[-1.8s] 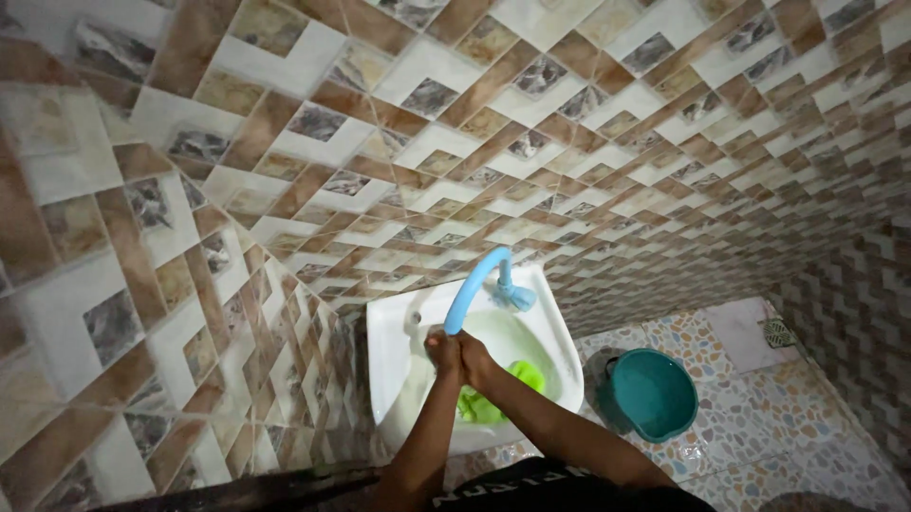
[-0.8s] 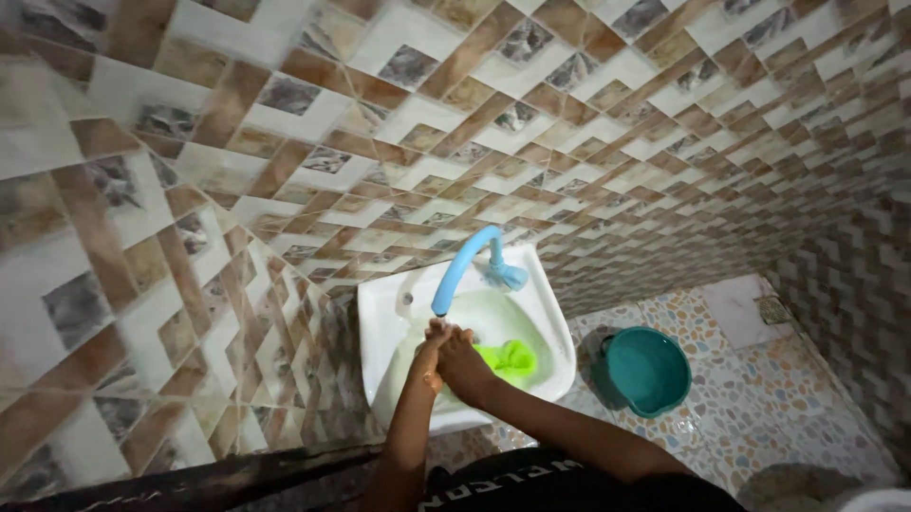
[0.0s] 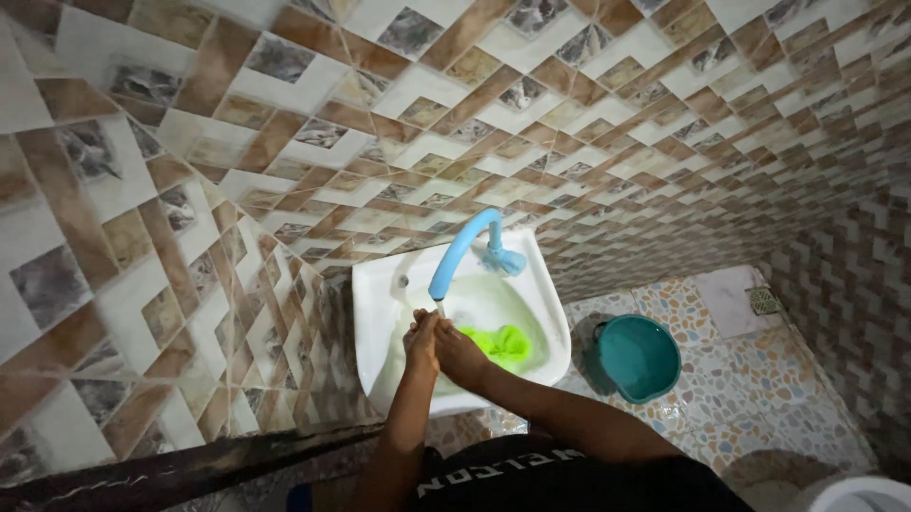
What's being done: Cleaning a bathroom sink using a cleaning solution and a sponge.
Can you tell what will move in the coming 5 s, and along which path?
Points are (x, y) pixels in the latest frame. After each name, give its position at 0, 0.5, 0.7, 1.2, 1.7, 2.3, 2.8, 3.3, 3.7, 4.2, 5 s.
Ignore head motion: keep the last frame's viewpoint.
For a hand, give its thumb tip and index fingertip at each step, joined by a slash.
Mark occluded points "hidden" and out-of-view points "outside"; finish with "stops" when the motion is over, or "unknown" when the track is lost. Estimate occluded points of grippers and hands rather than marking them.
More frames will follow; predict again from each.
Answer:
lime green mesh sponge: (497, 344) (497, 344) (497, 344) (497, 344) (497, 344) (476, 360) (427, 373) (430, 333) (403, 379) (466, 286) (415, 319)
blue plastic swivel faucet: (463, 242) (463, 242) (463, 242) (463, 242) (463, 242) (463, 242) (463, 242) (454, 285) (480, 246) (454, 262) (440, 288)
left hand: (433, 311)/(436, 315) (438, 312)/(445, 311) (456, 305)/(467, 307) (464, 303)/(472, 293) (444, 335)/(443, 324) (430, 327)/(431, 323) (448, 306)/(438, 280) (457, 301)/(444, 288) (455, 294)/(448, 280) (442, 301)/(429, 278) (437, 303)/(431, 277)
right hand: (437, 353)/(417, 325) (438, 330)/(434, 318) (433, 324)/(435, 316) (465, 293)/(458, 294) (437, 324)/(435, 330) (468, 386)/(457, 357) (478, 323)/(471, 290) (467, 274)/(451, 252) (444, 285)/(431, 266) (487, 248)/(489, 233) (460, 269)/(455, 246)

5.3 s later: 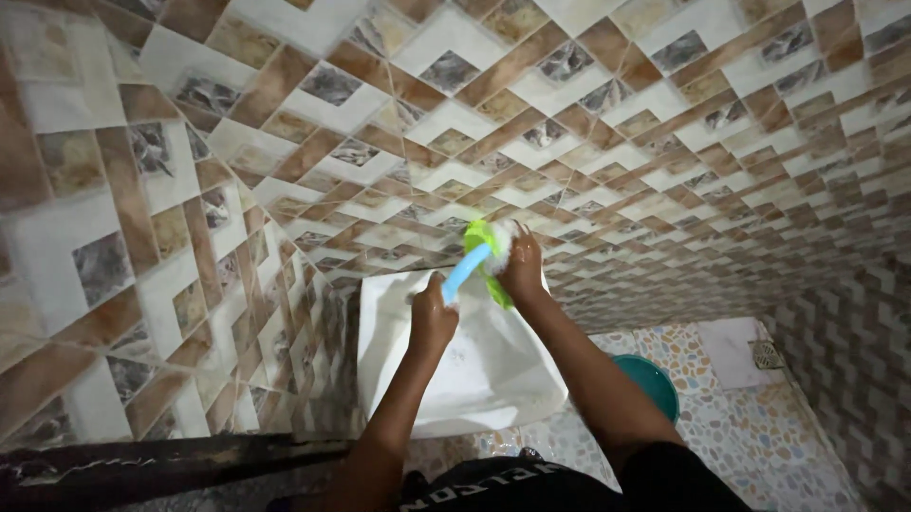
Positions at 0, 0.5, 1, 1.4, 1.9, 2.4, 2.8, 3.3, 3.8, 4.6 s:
lime green mesh sponge: (490, 253) (501, 294) (489, 352) (427, 325) (435, 330) (444, 335) (443, 356) (437, 346) (444, 365) (450, 357)
left hand: (451, 304)/(440, 275) (448, 302)/(442, 279) (471, 306)/(465, 302) (424, 317)/(417, 316) (437, 318)/(420, 309) (451, 325)/(441, 321) (441, 329)/(437, 329) (423, 335)/(434, 334) (422, 325)/(432, 337) (442, 343)/(437, 344)
right hand: (489, 253)/(494, 233) (520, 296)/(522, 284) (486, 330)/(491, 320) (420, 305)/(420, 301) (436, 330)/(453, 332) (451, 329)/(446, 329) (444, 333)/(438, 340) (427, 346)/(446, 339) (445, 329)/(440, 332) (446, 333)/(432, 339)

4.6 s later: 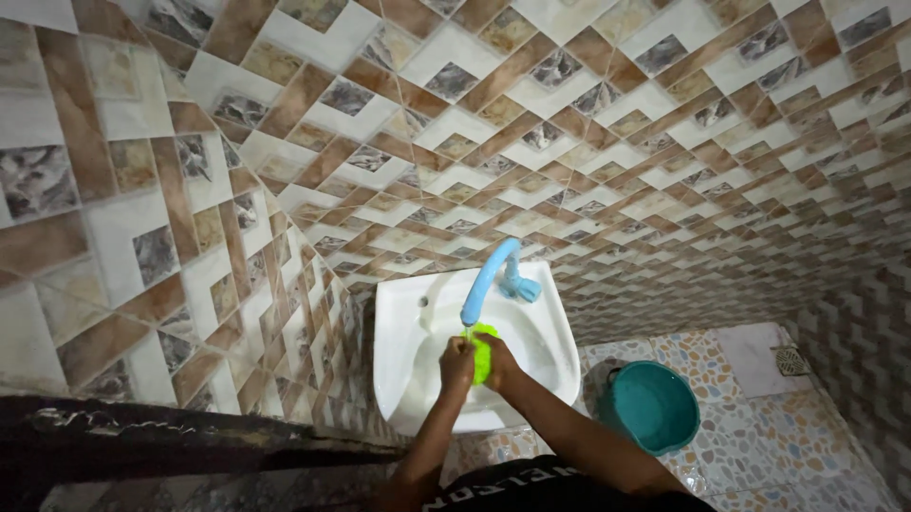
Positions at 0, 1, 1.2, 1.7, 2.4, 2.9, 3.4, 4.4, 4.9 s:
lime green mesh sponge: (480, 354) (488, 355) (487, 348) (483, 272) (481, 338) (474, 339) (491, 350) (477, 337) (481, 337)
left hand: (471, 340)/(467, 341) (470, 322)/(479, 323) (475, 325)/(482, 324) (478, 336)/(483, 334) (460, 318)/(476, 323) (475, 327)/(475, 320) (476, 326)/(476, 321) (474, 319)/(464, 314) (471, 324)/(468, 316)
right hand: (476, 330)/(462, 336) (477, 341)/(470, 332) (485, 363)/(469, 329) (480, 285)/(474, 258) (474, 312)/(470, 314) (480, 313)/(482, 303) (488, 326)/(481, 330) (483, 318)/(474, 311) (491, 317)/(488, 315)

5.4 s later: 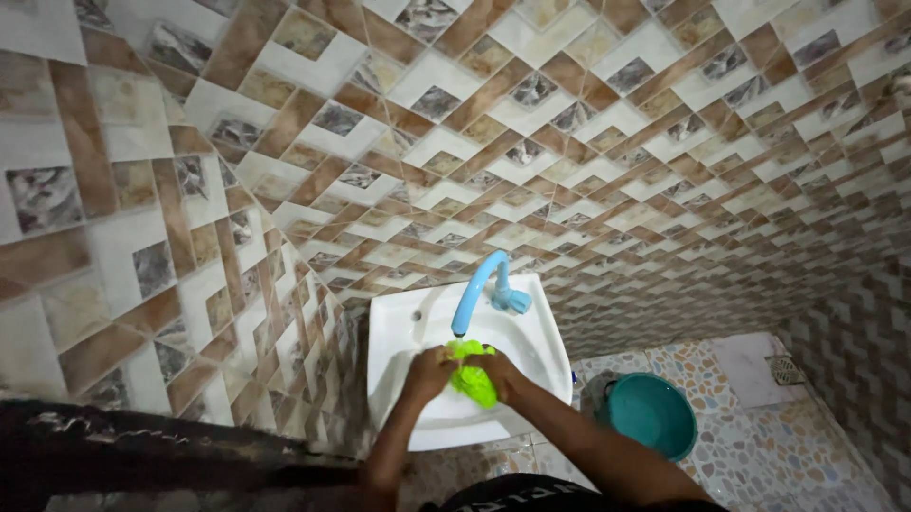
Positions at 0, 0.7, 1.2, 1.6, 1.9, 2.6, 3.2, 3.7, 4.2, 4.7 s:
lime green mesh sponge: (473, 373) (451, 318) (499, 263) (501, 338) (467, 370) (445, 377) (457, 383) (446, 385) (461, 281) (506, 298)
left hand: (459, 360)/(453, 352) (475, 330)/(468, 317) (479, 326)/(467, 328) (479, 334)/(469, 340) (450, 352)/(443, 352) (447, 373)/(434, 354) (468, 387)/(451, 357) (437, 351)/(447, 357) (457, 353)/(462, 349) (453, 362)/(457, 357)
right hand: (467, 359)/(466, 349) (448, 325)/(450, 288) (498, 246)/(501, 247) (496, 320)/(508, 322) (456, 357)/(466, 341) (455, 361)/(453, 360) (458, 369)/(451, 366) (453, 400)/(441, 359) (463, 276)/(463, 251) (501, 284)/(515, 268)

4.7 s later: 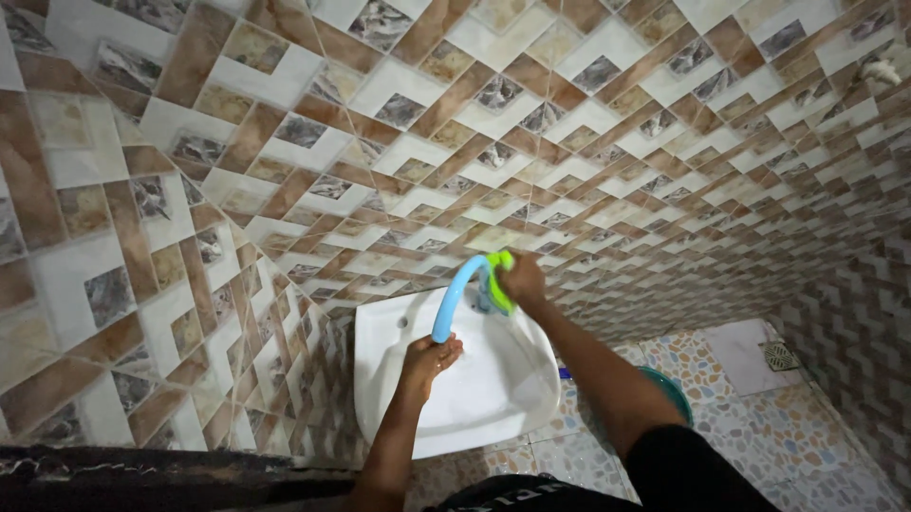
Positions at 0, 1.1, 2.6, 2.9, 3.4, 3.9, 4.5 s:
lime green mesh sponge: (500, 279) (406, 407) stops
left hand: (449, 342)/(453, 336) (402, 403)/(387, 384) (406, 401)/(392, 382) (403, 401)/(390, 381) (396, 404)/(382, 387) (400, 403)/(381, 382) (399, 399)/(388, 381)
right hand: (495, 265)/(508, 249) (482, 321)/(474, 326) (453, 339)/(442, 344) (474, 330)/(461, 332) (504, 219)/(495, 221) (488, 302)/(480, 305) (454, 338)/(438, 343)

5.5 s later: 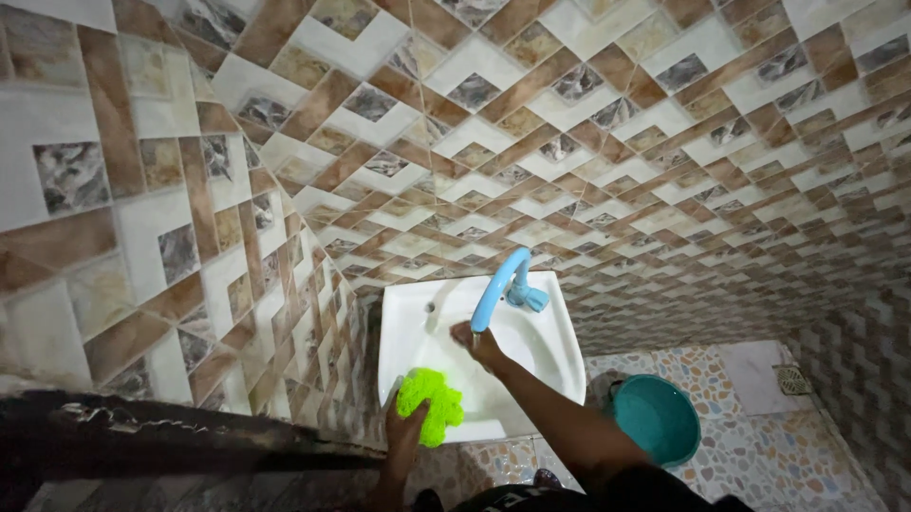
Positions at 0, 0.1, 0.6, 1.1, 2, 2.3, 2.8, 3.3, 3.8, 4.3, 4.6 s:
lime green mesh sponge: (430, 404) (429, 400) (432, 394) (447, 394) (481, 349) (480, 351) (472, 346) (452, 360) (483, 351) (522, 356) (507, 352)
blue plastic swivel faucet: (500, 279) (500, 279) (500, 279) (500, 279) (490, 289) (498, 286) (539, 273) stops
left hand: (427, 400)/(410, 379) (426, 396)/(413, 378) (432, 389)/(418, 371) (443, 393)/(429, 374) (481, 342)/(471, 322) (482, 342)/(470, 323) (474, 338)/(464, 319) (453, 354)/(439, 336) (483, 347)/(472, 329) (537, 332)/(517, 329) (506, 337)/(497, 313)
right hand: (463, 323)/(454, 334) (463, 330)/(453, 339) (477, 298)/(461, 303) (397, 324)/(405, 294) (529, 315)/(540, 295) (535, 298)/(536, 298) (541, 312)/(528, 317) (509, 354)/(499, 352) (504, 333)/(489, 334) (522, 350)/(505, 335) (516, 332)/(498, 336)

